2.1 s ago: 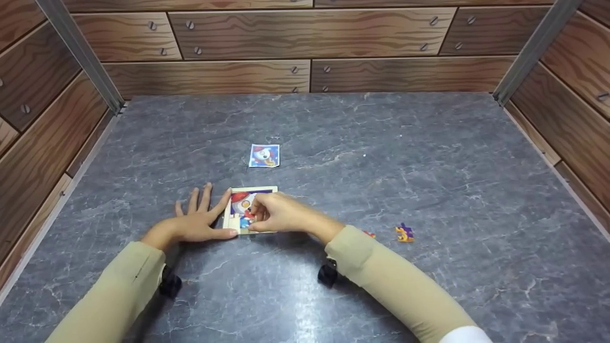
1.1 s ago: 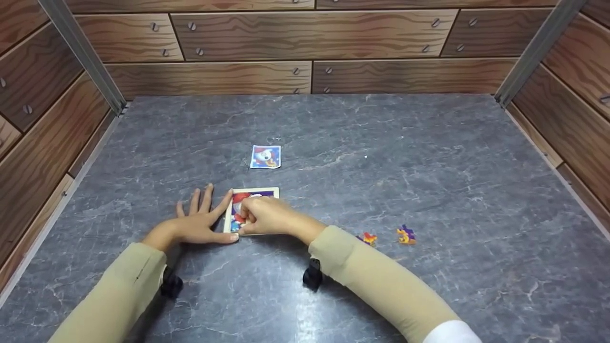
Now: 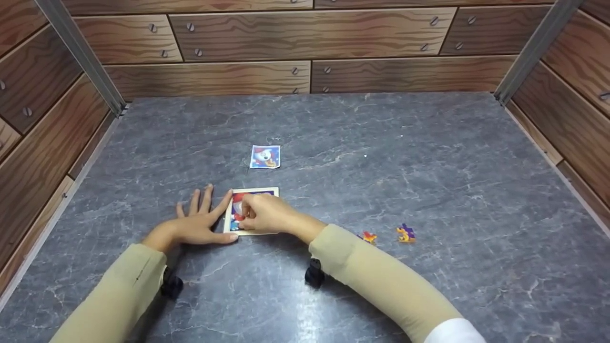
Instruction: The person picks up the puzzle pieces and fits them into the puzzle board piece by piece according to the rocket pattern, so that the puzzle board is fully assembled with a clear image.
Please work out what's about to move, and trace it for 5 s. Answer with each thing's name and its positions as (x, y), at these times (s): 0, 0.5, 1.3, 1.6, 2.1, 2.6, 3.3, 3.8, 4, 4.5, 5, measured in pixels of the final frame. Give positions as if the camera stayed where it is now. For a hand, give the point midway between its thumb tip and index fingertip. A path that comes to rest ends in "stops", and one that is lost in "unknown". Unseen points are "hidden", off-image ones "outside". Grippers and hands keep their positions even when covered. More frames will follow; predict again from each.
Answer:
purple and red-orange puzzle piece: (367, 237) (367, 237) (367, 237) (367, 237) (367, 237) (367, 237) (365, 240) (363, 238) (363, 237) (360, 235) (352, 222)
right hand: (255, 224) (277, 219) (324, 214) (345, 215) (370, 223) (374, 236) (372, 241) (373, 240) (374, 241) (372, 237) (365, 228)

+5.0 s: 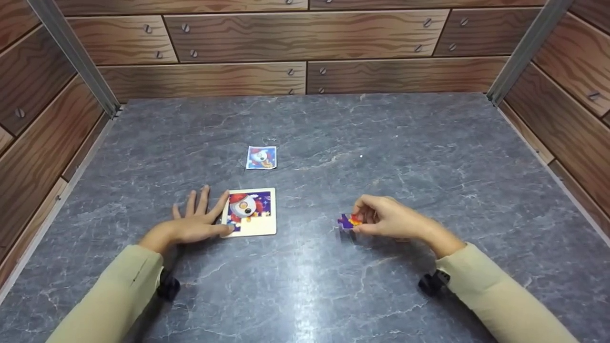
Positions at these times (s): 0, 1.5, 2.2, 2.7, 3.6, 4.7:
purple and red-orange puzzle piece: (349, 222) (308, 216) (279, 219) (266, 216) (247, 226) (245, 226)
right hand: (362, 227) (321, 222) (295, 224) (282, 223) (265, 229) (259, 230)

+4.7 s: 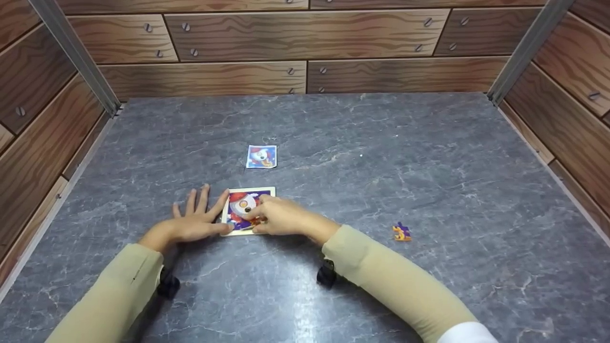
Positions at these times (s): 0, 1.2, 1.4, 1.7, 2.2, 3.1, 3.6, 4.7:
right hand: (259, 229) (262, 227) (262, 230) (271, 228) (294, 226) (361, 220) (401, 223) (411, 240)

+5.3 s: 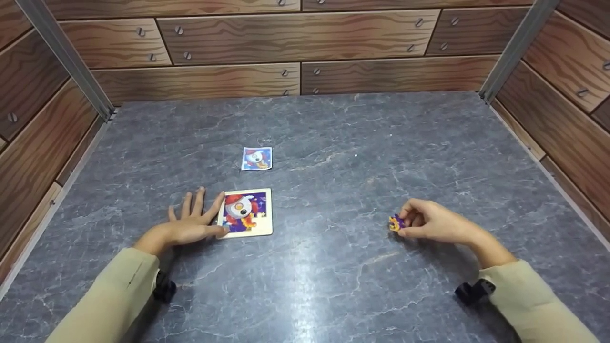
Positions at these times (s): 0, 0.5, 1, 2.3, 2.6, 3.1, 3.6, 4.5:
yellow and purple puzzle piece: (396, 223) (384, 213) (367, 212) (314, 208) (298, 208) (275, 215) (262, 222) (258, 224)
right hand: (405, 231) (394, 222) (377, 221) (326, 217) (311, 217) (289, 222) (277, 227) (275, 227)

